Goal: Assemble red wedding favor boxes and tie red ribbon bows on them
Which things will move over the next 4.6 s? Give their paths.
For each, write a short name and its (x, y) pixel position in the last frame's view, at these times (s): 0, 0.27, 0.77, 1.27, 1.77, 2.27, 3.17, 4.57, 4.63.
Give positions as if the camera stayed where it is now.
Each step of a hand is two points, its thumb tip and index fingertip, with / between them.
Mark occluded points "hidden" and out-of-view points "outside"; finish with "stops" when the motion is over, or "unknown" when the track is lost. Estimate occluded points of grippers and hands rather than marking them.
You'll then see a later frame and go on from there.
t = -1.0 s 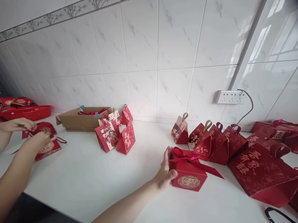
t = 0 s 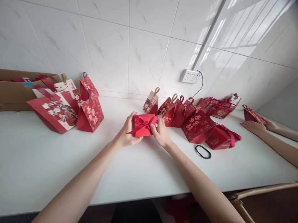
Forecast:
red favor box with gold emblem and cord handles: (144, 126) (141, 125) (133, 121) (132, 120) (134, 121) (147, 127) (148, 123) (147, 135) (149, 139)
red satin ribbon: (146, 125) (142, 123) (131, 122) (129, 121) (132, 122) (148, 127) (150, 121) (145, 130) (148, 132)
left hand: (142, 136)/(133, 111) (143, 135)/(135, 110) (145, 136)/(133, 111) (144, 137)/(132, 112) (146, 136)/(135, 113) (146, 139)/(140, 113) (140, 123)/(136, 130) (96, 103)/(98, 105) (97, 101)/(102, 105)
right hand: (151, 123)/(153, 120) (150, 124)/(151, 119) (145, 128)/(151, 113) (146, 127)/(151, 113) (146, 127)/(152, 113) (158, 121)/(152, 119) (152, 125)/(159, 122) (207, 109)/(200, 121) (208, 108)/(198, 125)

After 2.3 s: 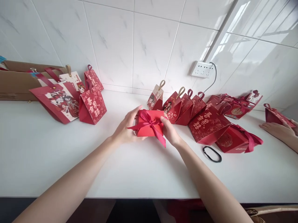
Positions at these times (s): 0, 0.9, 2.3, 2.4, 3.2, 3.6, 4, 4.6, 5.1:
red favor box with gold emblem and cord handles: (150, 124) (150, 119) (147, 131) (148, 136) (151, 138) (150, 138) (146, 139) (144, 149) (145, 148)
red satin ribbon: (151, 123) (152, 117) (144, 126) (148, 127) (152, 127) (158, 128) (156, 130) (149, 139) (144, 140)
left hand: (147, 135)/(141, 106) (141, 118)/(137, 124) (95, 93)/(97, 96) (96, 92)/(102, 96) (139, 119)/(136, 124) (144, 129)/(145, 129) (142, 120)/(141, 123) (145, 137)/(147, 121) (146, 124)/(135, 130)
right hand: (161, 116)/(155, 114) (154, 120)/(162, 118) (221, 103)/(211, 118) (223, 102)/(208, 123) (159, 125)/(160, 128) (159, 125)/(158, 128) (156, 129)/(156, 134) (152, 132)/(149, 135) (151, 137)/(152, 141)

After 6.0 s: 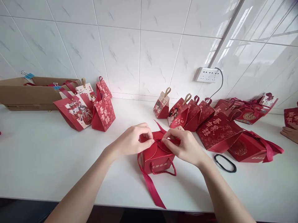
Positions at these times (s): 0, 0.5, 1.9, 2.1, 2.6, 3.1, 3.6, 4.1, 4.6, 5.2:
red favor box with gold emblem and cord handles: (157, 155) (159, 156) (159, 154) (160, 155) (159, 158) (157, 153) (157, 154) (152, 153) (152, 149) (151, 150)
red satin ribbon: (157, 142) (156, 147) (156, 145) (160, 141) (162, 142) (158, 144) (155, 139) (151, 125) (134, 125) (133, 148)
left hand: (152, 141)/(149, 144) (154, 143)/(156, 144) (157, 140)/(153, 142) (155, 141)/(153, 142) (156, 137)/(154, 139) (148, 131)/(149, 134) (146, 133)/(142, 136) (148, 123)/(153, 118) (128, 116)/(122, 115) (132, 158)/(132, 148)
right hand: (165, 139)/(165, 144) (162, 143)/(163, 147) (161, 137)/(163, 144) (161, 141)/(164, 145) (160, 140)/(166, 142) (156, 142)/(164, 143) (155, 143)/(161, 144) (156, 143)/(158, 145) (156, 141)/(157, 143) (159, 131)/(156, 138)

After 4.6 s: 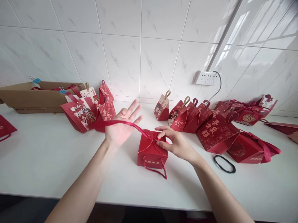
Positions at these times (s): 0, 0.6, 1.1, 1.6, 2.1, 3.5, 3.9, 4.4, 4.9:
red favor box with gold emblem and cord handles: (153, 150) (152, 150) (153, 142) stops
red satin ribbon: (136, 127) (135, 149) (139, 143) (139, 132) (137, 126) (150, 102) (156, 105) (153, 110) (154, 131)
left hand: (130, 119)/(125, 117) (134, 157)/(134, 149) (133, 148)/(125, 151) (129, 122)/(134, 130) (124, 110)/(123, 104) (158, 95)/(158, 100) (159, 102)/(160, 105) (153, 107)/(154, 107) (131, 128)/(129, 131)
right hand: (157, 142)/(157, 143) (159, 132)/(157, 139) (176, 122)/(173, 124) (189, 117)/(183, 118) (187, 116)/(184, 122) (153, 110)/(152, 113) (152, 114)/(158, 113) (162, 118)/(164, 124) (186, 134)/(190, 145)

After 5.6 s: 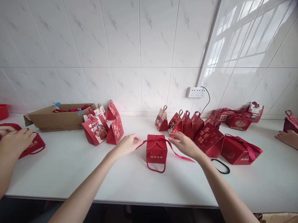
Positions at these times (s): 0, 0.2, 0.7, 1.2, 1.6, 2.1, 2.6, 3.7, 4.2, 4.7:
red favor box with gold emblem and cord handles: (156, 150) (156, 150) (156, 150) (156, 150) (154, 155) (155, 155) (156, 160) (156, 166) stops
red satin ribbon: (157, 141) (156, 142) (156, 142) (155, 144) (157, 145) (154, 142) (153, 146) (154, 149) stops
left hand: (142, 143)/(139, 144) (150, 143)/(145, 148) (146, 142)/(139, 147) (144, 145)/(137, 149) (146, 147)/(141, 152) (145, 148)/(139, 152) (144, 147)/(142, 152) (156, 153)/(153, 155) (156, 148)/(156, 151) (153, 146)/(155, 151)
right hand: (169, 139)/(169, 138) (163, 138)/(166, 146) (168, 141)/(169, 147) (169, 145)/(171, 148) (166, 140)/(166, 145) (155, 140)/(152, 142) (156, 145)/(154, 144) (156, 148)/(156, 150) (160, 154)/(159, 154) (160, 152)/(156, 154)

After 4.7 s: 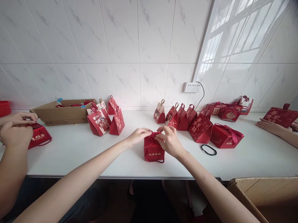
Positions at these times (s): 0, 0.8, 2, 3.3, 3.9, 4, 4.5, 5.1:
red favor box with gold emblem and cord handles: (154, 148) (155, 149) (155, 150) (149, 152) (149, 152) stops
red satin ribbon: (155, 134) (154, 140) (154, 142) (149, 145) (147, 147) (148, 146) (150, 147) (152, 146)
left hand: (152, 132)/(154, 136) (144, 141)/(143, 145) (146, 142)/(143, 149) (153, 157)/(141, 135) (137, 134)/(134, 130) (146, 142)/(141, 134) (153, 144)/(148, 140) (152, 143)/(147, 140)
right hand: (157, 136)/(154, 139) (166, 137)/(167, 144) (168, 143)/(169, 146) (158, 154)/(162, 164) (144, 159)/(148, 173) (144, 159)/(149, 172) (162, 149)/(166, 168) (159, 150)/(160, 164)

